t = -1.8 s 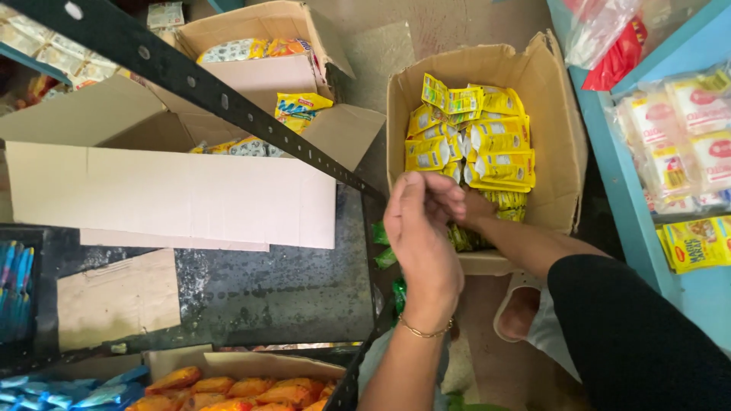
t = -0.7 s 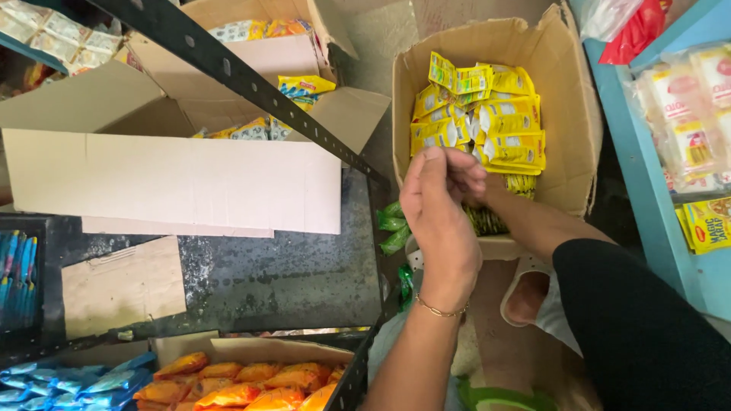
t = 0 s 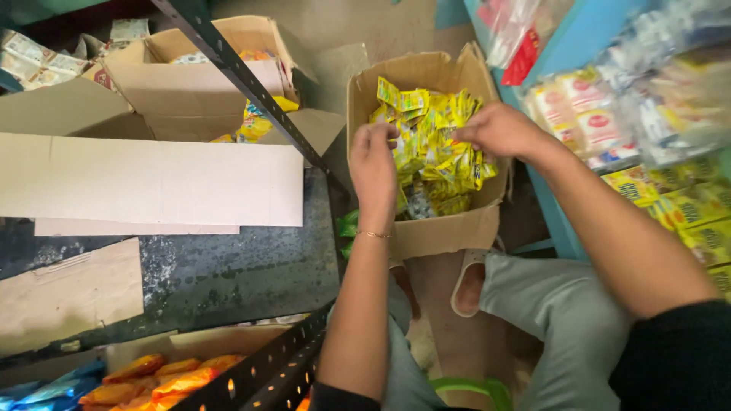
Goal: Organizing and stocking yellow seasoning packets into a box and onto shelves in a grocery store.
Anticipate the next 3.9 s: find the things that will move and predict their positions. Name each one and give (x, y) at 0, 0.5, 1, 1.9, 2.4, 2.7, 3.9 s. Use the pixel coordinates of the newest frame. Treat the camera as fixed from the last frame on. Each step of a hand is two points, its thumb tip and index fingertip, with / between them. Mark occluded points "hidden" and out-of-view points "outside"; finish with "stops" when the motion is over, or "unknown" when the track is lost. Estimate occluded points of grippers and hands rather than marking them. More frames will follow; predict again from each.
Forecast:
bunch of yellow seasoning sachet strips: (448, 143) (542, 169) (454, 153) (444, 190) (471, 169) (472, 177) (443, 189)
left hand: (373, 126)/(389, 138) (427, 125)/(443, 123) (407, 121)/(401, 124) (419, 122)/(417, 122) (487, 153)/(433, 103) (488, 147)/(451, 115) (500, 173)/(478, 119)
right hand: (454, 143)/(481, 155) (475, 137)/(489, 164) (475, 144)/(486, 165) (493, 158)/(496, 158) (495, 133)/(493, 129) (511, 130)/(505, 131) (517, 110)/(504, 104)

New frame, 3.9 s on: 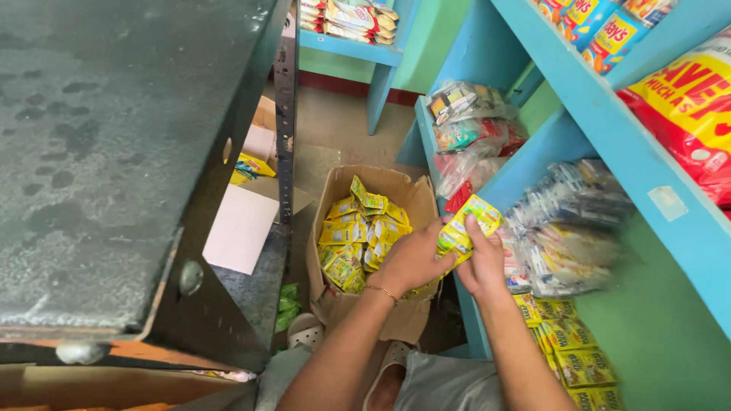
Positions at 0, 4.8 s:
bunch of yellow seasoning sachet strips: (468, 226) (433, 256)
left hand: (455, 259)/(445, 216) (426, 234)/(423, 235)

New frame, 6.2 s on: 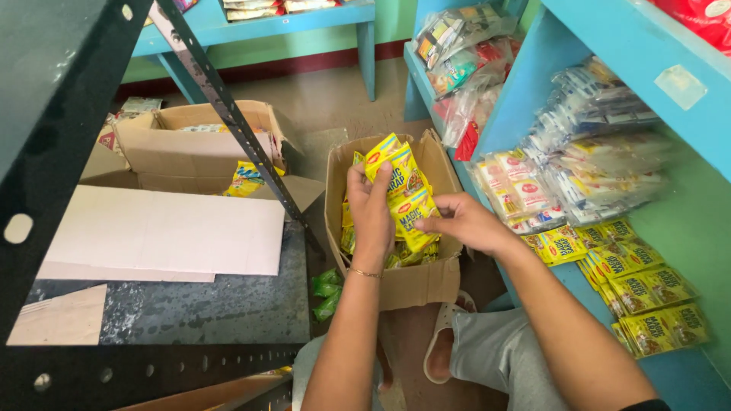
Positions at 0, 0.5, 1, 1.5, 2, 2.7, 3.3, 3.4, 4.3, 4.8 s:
bunch of yellow seasoning sachet strips: (405, 192) (409, 179) (432, 196) (429, 202) (419, 194) (423, 196) (437, 196) (431, 196) (410, 178) (445, 210)
left hand: (384, 165)/(381, 163) (352, 165)/(353, 155) (421, 188)/(423, 189) (423, 185)/(428, 191) (420, 178)/(420, 171) (410, 174)/(419, 174) (442, 181)/(435, 189) (435, 177)/(437, 182) (376, 153)/(396, 150) (436, 182)/(446, 194)
right hand: (419, 227)/(411, 220) (439, 205)/(432, 200) (443, 205)/(434, 181) (442, 204)/(434, 187) (433, 212)/(428, 187) (448, 192)/(439, 188) (456, 184)/(452, 180) (454, 187)/(447, 179) (439, 190)/(435, 184) (459, 177)/(463, 160)

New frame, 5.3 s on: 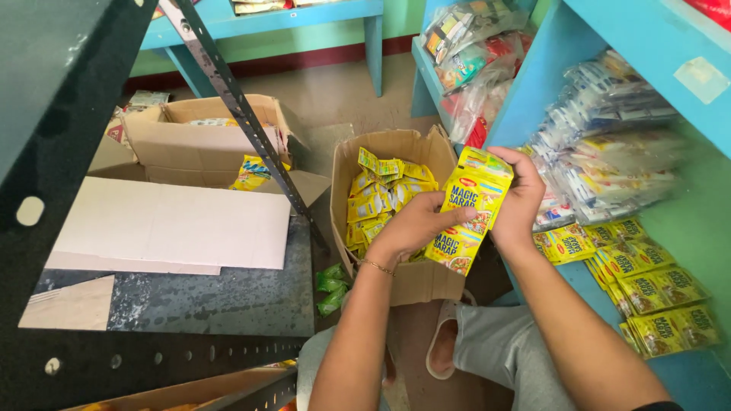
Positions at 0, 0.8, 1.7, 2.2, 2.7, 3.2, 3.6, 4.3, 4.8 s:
bunch of yellow seasoning sachet strips: (471, 210) (440, 176) (390, 182) (400, 169) (393, 167) (397, 173) (416, 185) (440, 184) (447, 182)
left hand: (473, 212)/(471, 217) (439, 177)/(440, 166) (369, 150)/(374, 144) (395, 155)/(399, 150) (374, 148)/(374, 138) (368, 150)/(375, 134) (404, 159)/(408, 152) (444, 188)/(439, 169) (460, 205)/(448, 180)
right hand: (479, 170)/(491, 151) (448, 195)/(442, 180) (420, 254)/(407, 241) (426, 222)/(423, 210) (416, 237)/(410, 217) (434, 215)/(432, 208) (453, 181)/(452, 175) (458, 179)/(460, 167) (458, 183)/(459, 171)

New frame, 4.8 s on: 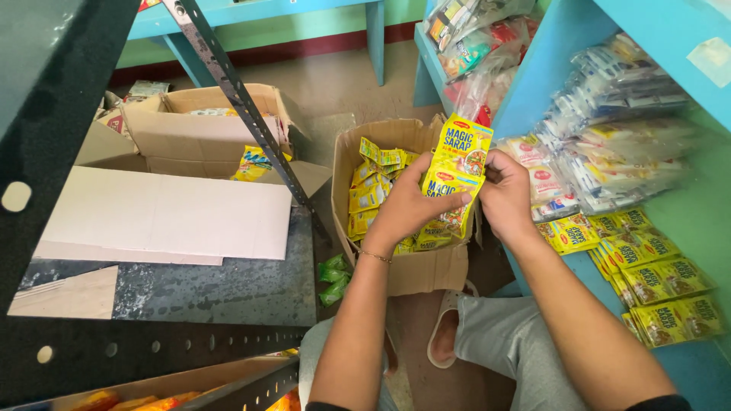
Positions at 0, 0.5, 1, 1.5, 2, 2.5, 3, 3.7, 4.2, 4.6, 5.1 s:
bunch of yellow seasoning sachet strips: (455, 175) (403, 155) (433, 177) (428, 182) (419, 178) (415, 175) (405, 174) (396, 166) (423, 183) (432, 184) (432, 178)
left hand: (468, 198)/(456, 172) (395, 145)/(384, 129) (402, 148)/(405, 133) (423, 155)/(416, 140) (409, 150)/(403, 139) (383, 146)/(387, 131) (353, 144)/(372, 130) (337, 142)/(348, 123) (391, 147)/(402, 138) (433, 157)/(425, 151) (430, 152)/(419, 147)
right hand: (465, 176)/(467, 164) (446, 192)/(439, 171) (461, 176)/(459, 172) (462, 176)/(456, 161) (445, 191)/(439, 163) (443, 194)/(437, 183) (449, 182)/(451, 175) (466, 167)/(461, 147) (488, 173)/(464, 166) (458, 174)/(451, 164) (468, 166)/(464, 160)

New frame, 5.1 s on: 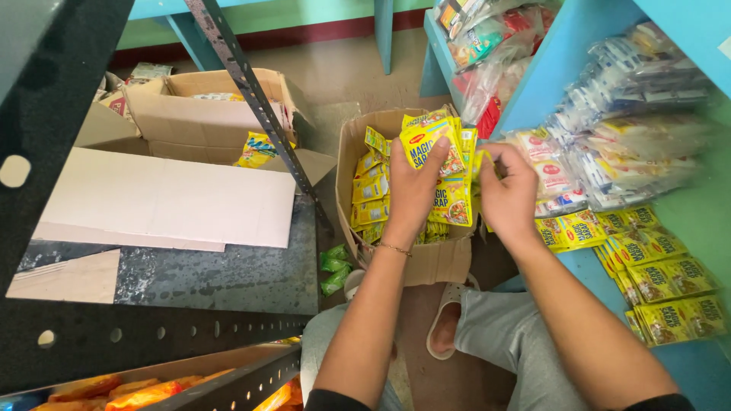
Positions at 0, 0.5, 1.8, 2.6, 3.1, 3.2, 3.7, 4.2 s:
bunch of yellow seasoning sachet strips: (443, 169) (462, 173) (423, 167) (430, 166) (438, 162) (444, 160) (444, 157) (471, 163)
left hand: (444, 142)/(431, 137) (460, 152)/(447, 146) (405, 133)/(400, 116) (408, 138)/(413, 114) (421, 142)/(417, 115) (430, 147)/(425, 118) (422, 140)/(431, 130) (449, 165)/(459, 168)
right hand: (480, 157)/(477, 152) (520, 141)/(516, 139) (445, 197)/(440, 162) (450, 186)/(442, 162) (447, 183)/(445, 156) (456, 176)/(451, 152) (467, 166)/(462, 144) (514, 143)/(513, 127)

